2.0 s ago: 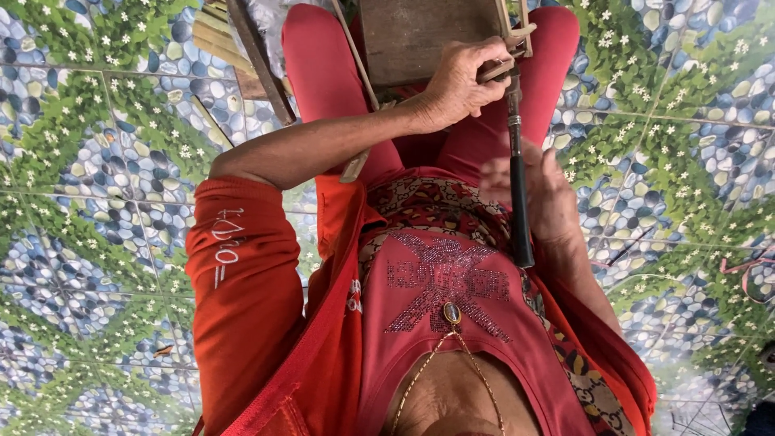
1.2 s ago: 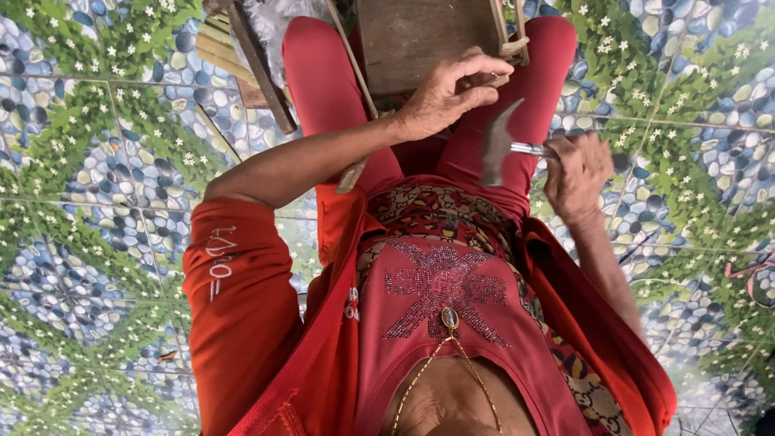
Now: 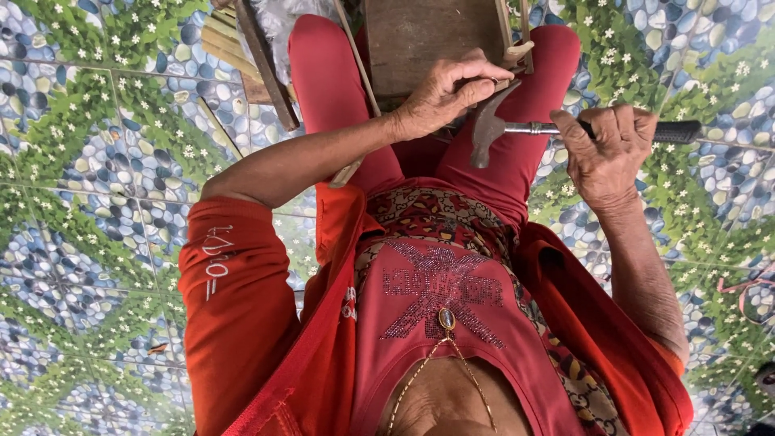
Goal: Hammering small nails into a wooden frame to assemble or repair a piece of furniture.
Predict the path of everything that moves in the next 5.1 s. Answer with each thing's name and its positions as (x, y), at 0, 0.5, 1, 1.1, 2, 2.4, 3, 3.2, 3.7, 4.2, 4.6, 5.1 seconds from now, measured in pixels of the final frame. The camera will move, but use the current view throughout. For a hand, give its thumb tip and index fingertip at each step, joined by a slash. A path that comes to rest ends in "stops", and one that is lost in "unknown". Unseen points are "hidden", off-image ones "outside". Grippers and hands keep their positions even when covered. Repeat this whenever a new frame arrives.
claw hammer with black grip: (569, 128) (574, 127) (572, 133) (575, 133) (561, 139) (543, 142) (563, 149) (564, 151) (571, 143) (573, 141) (554, 145) (531, 155)
left hand: (494, 89)/(509, 80) (494, 96)/(513, 76) (499, 123)/(518, 79) (500, 123)/(519, 78) (484, 91)/(514, 72) (484, 90)/(507, 68) (490, 91)/(512, 67) (496, 88)/(516, 63) (497, 95)/(516, 77) (497, 100)/(517, 82) (498, 104)/(518, 83) (494, 106)/(513, 88)
right hand: (568, 110)/(552, 103) (564, 114)/(560, 106) (550, 128)/(575, 126) (547, 127)/(577, 126) (542, 140)/(568, 141) (537, 143)/(553, 149) (550, 144)/(572, 147) (550, 146)/(572, 148) (549, 137)/(572, 140) (550, 135)/(573, 140) (546, 146)/(560, 152) (518, 158)/(532, 158)

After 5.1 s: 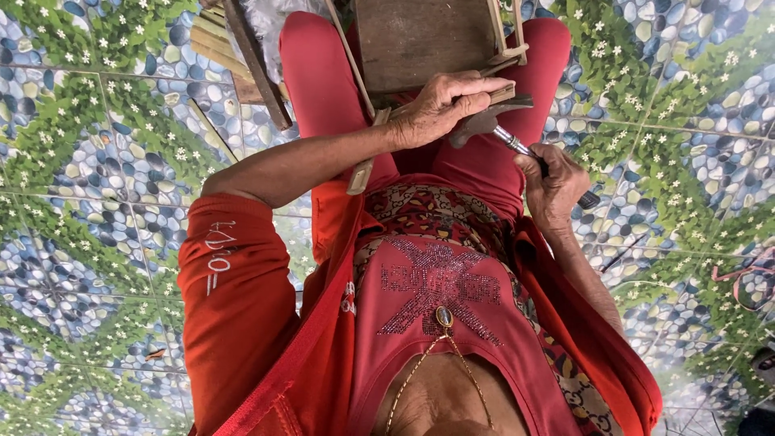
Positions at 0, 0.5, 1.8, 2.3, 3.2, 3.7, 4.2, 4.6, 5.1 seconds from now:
claw hammer with black grip: (526, 151) (538, 138) (548, 153) (545, 129) (539, 121) (546, 143) (550, 157) (559, 160) (561, 163)
wooden slat frame: (482, 80) (477, 78) (463, 80) stops
left hand: (488, 102)/(508, 84) (464, 98)/(486, 86) (499, 118)/(502, 97) (471, 69)/(463, 79) (419, 67)/(417, 78) (243, 36)/(241, 38) (244, 17)/(243, 17) (310, 47)/(309, 32) (264, 23)/(271, 20)
right hand: (513, 154)/(527, 154) (528, 142)/(540, 139) (529, 151)/(550, 145) (522, 128)/(546, 123) (516, 120)/(566, 131) (520, 138)/(555, 137) (529, 154)/(556, 152) (534, 159)/(558, 158) (538, 163)/(562, 162)

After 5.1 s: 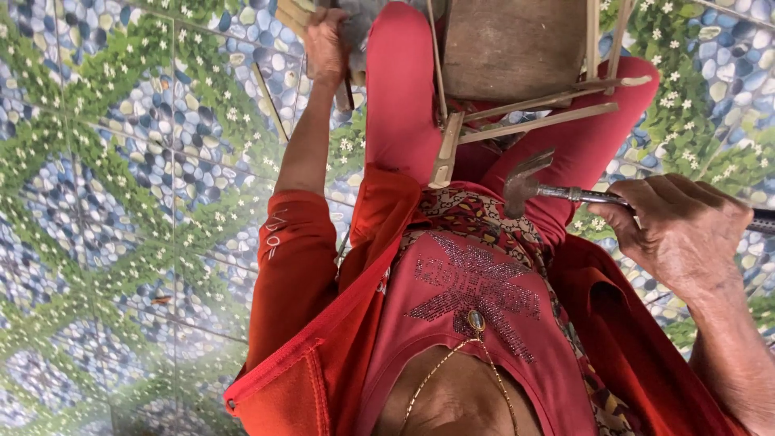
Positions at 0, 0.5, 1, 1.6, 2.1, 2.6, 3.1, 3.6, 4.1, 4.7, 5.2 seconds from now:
claw hammer with black grip: (620, 200) (623, 207) (628, 206) (620, 194) (613, 198) (621, 206) (608, 200) (606, 195) (605, 194) (602, 197) (607, 215)
claw hammer with wooden handle: (335, 42) (331, 38) (323, 31) (316, 38) (398, 32) (491, 33) (478, 10) (477, 11) (500, 25) stops
left hand: (343, 19)/(349, 17) (334, 35)/(319, 28) (328, 37)/(310, 34) (323, 41)/(312, 35) (373, 80)/(367, 59) (459, 59)/(464, 37) (466, 22)/outside (472, 14)/outside (466, 22)/outside (342, 43)/(344, 38) (355, 43)/(359, 32)
right hand: (596, 196)/(620, 199) (599, 204)/(618, 204) (599, 206)/(623, 204) (593, 197)/(622, 194) (589, 199)/(602, 194) (598, 208)/(613, 203) (585, 206)/(598, 198) (580, 203)/(596, 192) (581, 199)/(595, 188) (581, 206)/(592, 193) (583, 222)/(594, 209)

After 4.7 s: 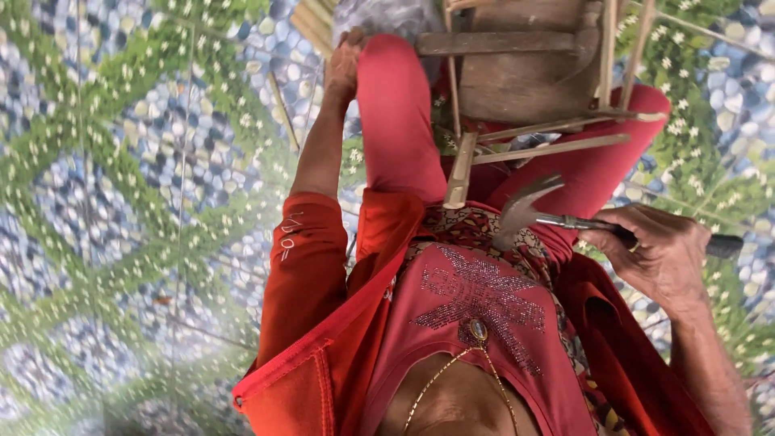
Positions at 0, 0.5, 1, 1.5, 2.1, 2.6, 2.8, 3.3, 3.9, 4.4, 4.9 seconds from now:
claw hammer with black grip: (605, 228) (608, 246) (605, 248) (607, 245) (592, 244) (644, 171) (624, 161) (665, 153) (695, 167) (667, 139) (713, 152)
left hand: (363, 49)/(365, 45) (376, 51)/(380, 41) (365, 30)/(357, 29) (371, 35)/(366, 34) (380, 18)/outside (538, 138)/(550, 96) (560, 171)/(577, 148) (591, 156)/(597, 149) (444, 128)/(448, 126) (458, 110)/(457, 115) (490, 58)/(501, 58)
right hand: (584, 234)/(595, 222) (584, 250)/(596, 239) (586, 253)/(599, 242) (587, 249)/(600, 238) (577, 257)/(594, 245) (591, 187)/(615, 161) (575, 180)/(577, 167) (611, 179)/(615, 167) (635, 165)/(667, 127) (621, 126)/(631, 122) (662, 139)/(683, 115)

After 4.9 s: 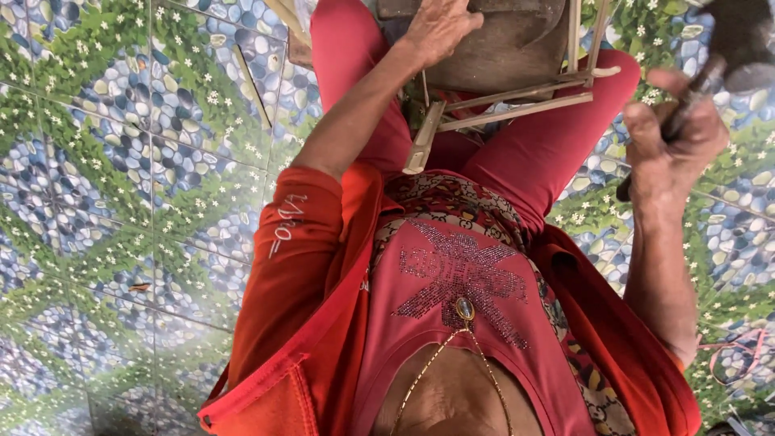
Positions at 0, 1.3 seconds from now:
claw hammer with black grip: (681, 115) (692, 171)
claw hammer with wooden handle: (466, 4) (290, 14)
left hand: (452, 26)/(463, 26) (309, 31)/(315, 28)
right hand: (630, 105)/(650, 77) (695, 119)/(710, 92)

